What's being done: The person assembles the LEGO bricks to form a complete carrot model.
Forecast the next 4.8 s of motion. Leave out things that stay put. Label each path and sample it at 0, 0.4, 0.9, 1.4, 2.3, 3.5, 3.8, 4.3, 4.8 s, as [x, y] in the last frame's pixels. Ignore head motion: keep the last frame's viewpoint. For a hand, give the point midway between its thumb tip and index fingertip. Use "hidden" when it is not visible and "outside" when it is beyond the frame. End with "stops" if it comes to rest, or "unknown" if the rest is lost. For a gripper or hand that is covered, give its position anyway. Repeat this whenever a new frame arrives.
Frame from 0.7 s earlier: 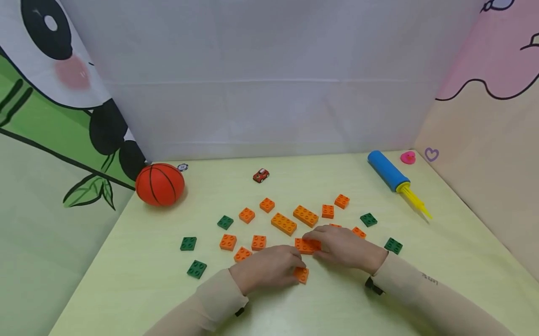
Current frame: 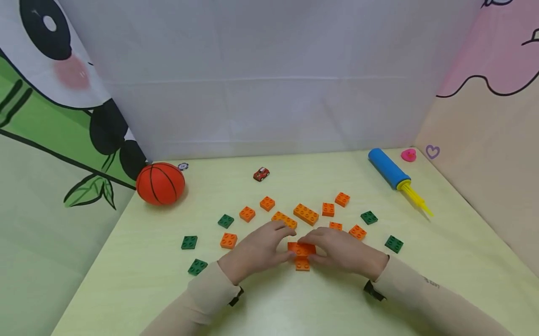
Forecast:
long light-orange brick: [306, 214] [306, 214] [306, 214] [306, 214] [305, 213] [318, 243] stops
left hand: [289, 246] [290, 259] [288, 257] [288, 251] [291, 248] [293, 248] [293, 248] [292, 246] [278, 224]
right hand: [296, 251] [298, 260] [296, 256] [294, 250] [296, 211] [301, 244] stops

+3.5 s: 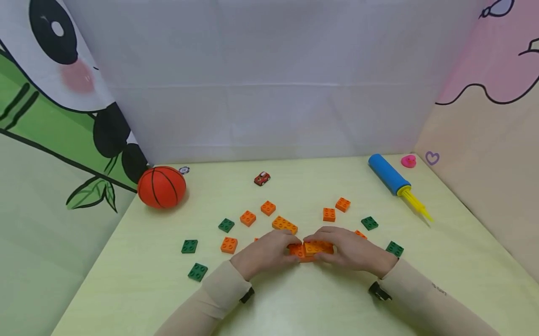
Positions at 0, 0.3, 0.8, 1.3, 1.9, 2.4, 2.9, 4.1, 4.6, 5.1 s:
long light-orange brick: [285, 225] [285, 225] [285, 225] [288, 229] [287, 244] stops
small orange square brick: [360, 234] [360, 234] [360, 234] [360, 234] [360, 234] [360, 234] hidden [325, 237] [323, 241] [322, 241]
left hand: [293, 252] [293, 252] [292, 250] [279, 228] [282, 244] [288, 247] stops
right hand: [301, 248] [301, 249] [301, 249] [302, 249] [300, 248] [299, 247] [307, 241] [317, 236] [313, 242] [312, 242]

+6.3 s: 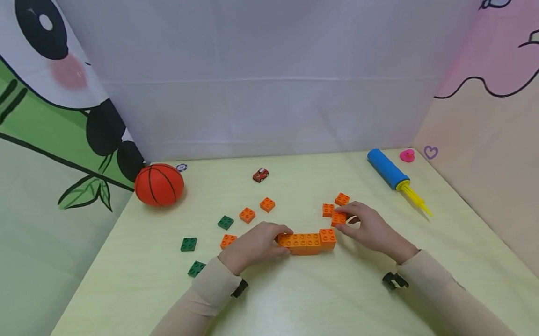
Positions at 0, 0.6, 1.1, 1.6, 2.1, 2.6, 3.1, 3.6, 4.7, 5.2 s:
small orange square brick: [339, 218] [314, 236] [315, 237] [314, 232] stops
small orange square brick: hidden hidden hidden hidden [245, 252] [264, 240] [296, 231] stops
small orange square brick: hidden hidden hidden [261, 243] [261, 243] [261, 243] hidden hidden [264, 239] [283, 232]
left hand: [283, 243] [284, 243] [285, 243] [269, 239] [245, 253] [265, 242] [293, 230] [292, 227] [261, 239] [279, 231]
right hand: [326, 220] [303, 237] [303, 238] [303, 234] stops

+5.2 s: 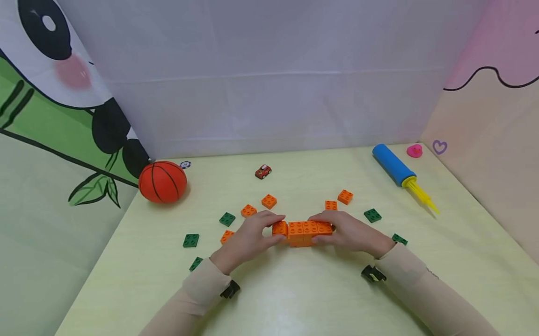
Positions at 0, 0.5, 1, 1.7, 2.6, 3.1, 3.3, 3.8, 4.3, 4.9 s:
small orange square brick: [345, 197] [345, 197] [345, 197] [344, 196] [323, 220] stops
small orange square brick: [331, 205] [331, 205] [331, 205] [331, 205] [331, 205] [331, 205] [331, 205] [330, 206] [329, 207] [305, 212]
right hand: [302, 230] [301, 231] [301, 230] [332, 197] [310, 216] [307, 220] [306, 222] [308, 208] [318, 203] [297, 208]

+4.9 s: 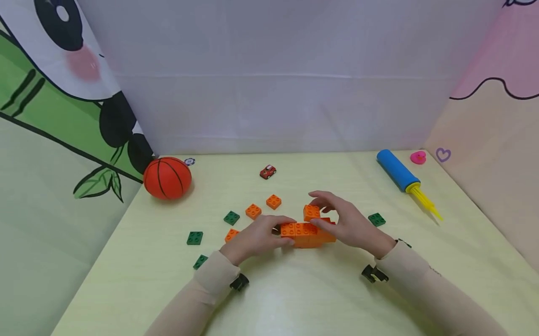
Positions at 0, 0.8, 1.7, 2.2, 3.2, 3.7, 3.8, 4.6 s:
small orange square brick: [312, 213] [310, 225] [311, 224] [310, 223] [310, 223] [310, 223] [307, 223] [304, 221]
small orange square brick: [231, 235] [231, 235] [234, 237] [274, 219] [295, 224] [295, 223] [292, 224] [291, 221]
small orange square brick: [253, 212] [253, 212] [253, 212] [253, 212] [253, 212] [253, 212] [253, 212] [280, 209]
left hand: [289, 232] [289, 231] [235, 236] [274, 220] [293, 224] [284, 218] [268, 207] [279, 204]
right hand: [303, 208] [299, 218] [305, 221] [304, 219] [306, 218] [311, 217] [310, 217] [307, 216]

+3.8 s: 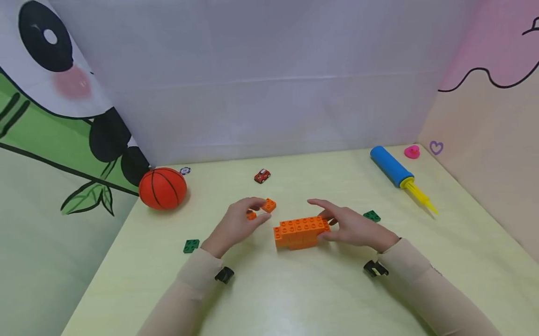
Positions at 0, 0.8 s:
small orange square brick: [251, 215] [274, 212]

